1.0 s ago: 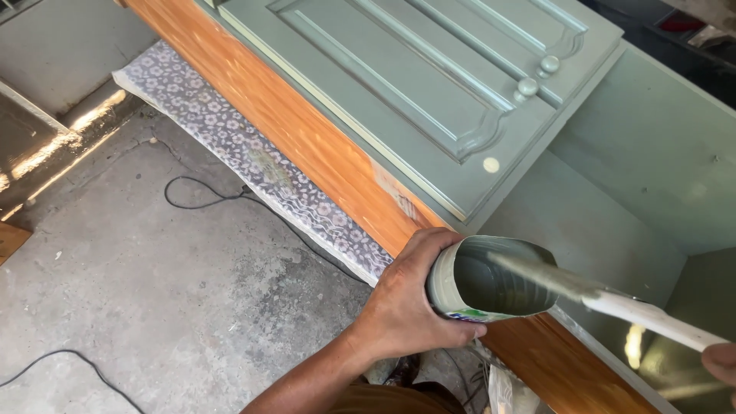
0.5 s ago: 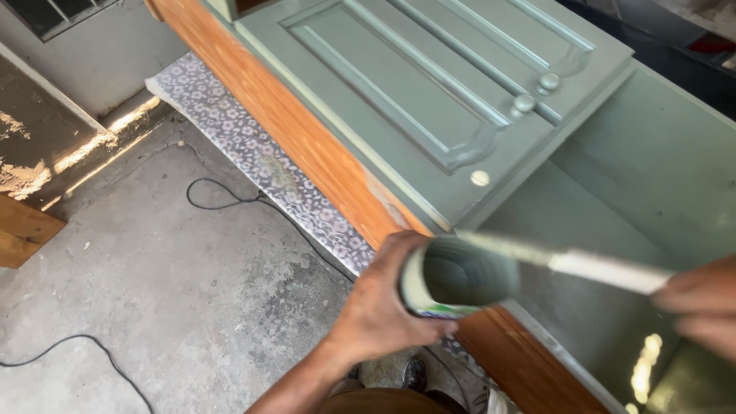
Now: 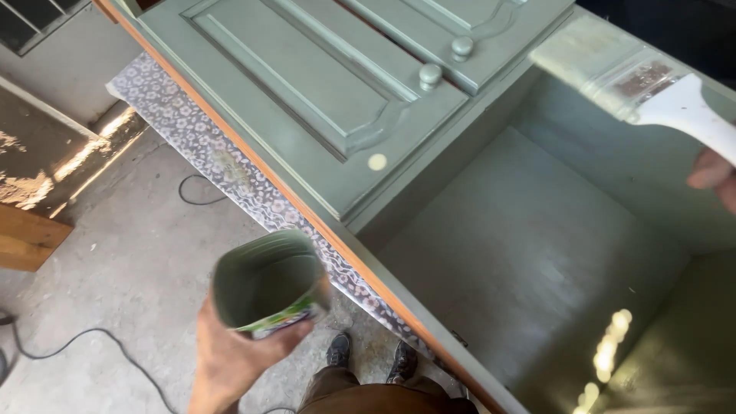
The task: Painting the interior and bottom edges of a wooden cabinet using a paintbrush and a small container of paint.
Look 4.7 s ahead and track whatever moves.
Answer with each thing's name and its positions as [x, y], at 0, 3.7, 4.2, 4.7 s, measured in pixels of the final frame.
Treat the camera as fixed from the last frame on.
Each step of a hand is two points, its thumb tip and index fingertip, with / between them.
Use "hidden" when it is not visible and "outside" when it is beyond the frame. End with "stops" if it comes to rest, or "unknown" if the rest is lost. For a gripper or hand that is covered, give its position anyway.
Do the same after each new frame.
cut plastic paint container: [269, 284] hidden hidden [238, 330]
white-handled paintbrush: hidden [540, 138] [446, 246] [445, 233]

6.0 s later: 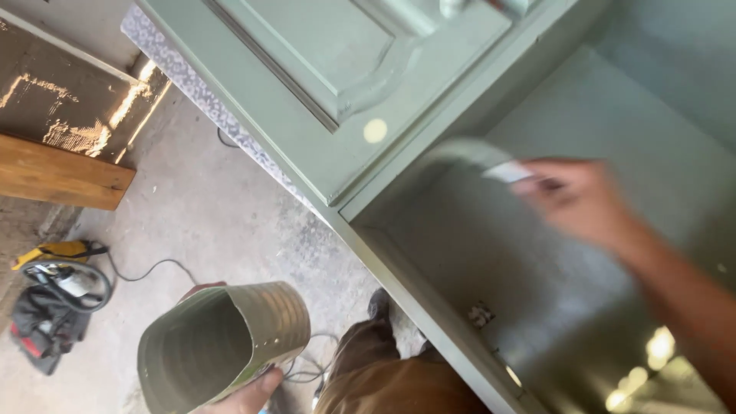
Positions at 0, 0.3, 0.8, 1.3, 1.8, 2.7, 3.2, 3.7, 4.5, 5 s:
cut plastic paint container: [222, 344] [227, 334] [237, 337] [265, 339] [253, 359] [263, 330] [269, 344] [330, 305] [264, 319] [242, 307]
white-handled paintbrush: [499, 168] [452, 190] [472, 176] [538, 139] [500, 158] [516, 183] [656, 87] [539, 205] [260, 316] [255, 306]
left hand: [280, 362]/[235, 304] [284, 366]/[237, 304] [290, 360]/[233, 292] [320, 361]/[262, 275] [313, 375]/[254, 301] [313, 359]/[249, 280] [320, 372]/[254, 282] [334, 345]/[283, 271] [269, 353]/[232, 281] [253, 339]/[210, 274]
right hand: [523, 187]/[510, 168] [485, 201]/[469, 187] [508, 199]/[491, 183] [550, 159]/[544, 145] [520, 174]/[513, 164] [538, 200]/[527, 188] [675, 102]/[678, 113] [604, 205]/[602, 192] [295, 338]/[285, 344] unknown

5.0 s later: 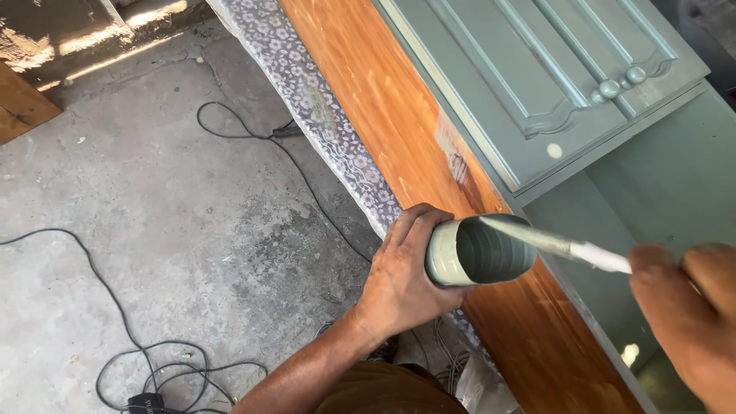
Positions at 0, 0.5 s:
cut plastic paint container: [481, 251] [466, 243]
white-handled paintbrush: [526, 245] [507, 240]
left hand: [466, 286]/[449, 217] [452, 272]/[433, 211]

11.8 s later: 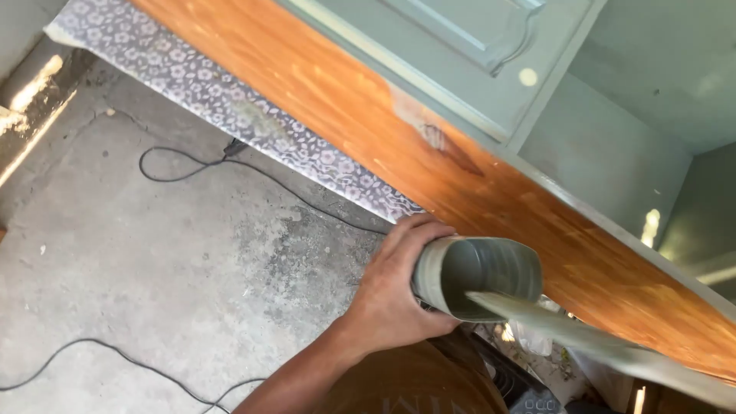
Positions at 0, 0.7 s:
cut plastic paint container: [477, 278] [490, 323]
left hand: [455, 322]/[450, 233] [462, 361]/[467, 273]

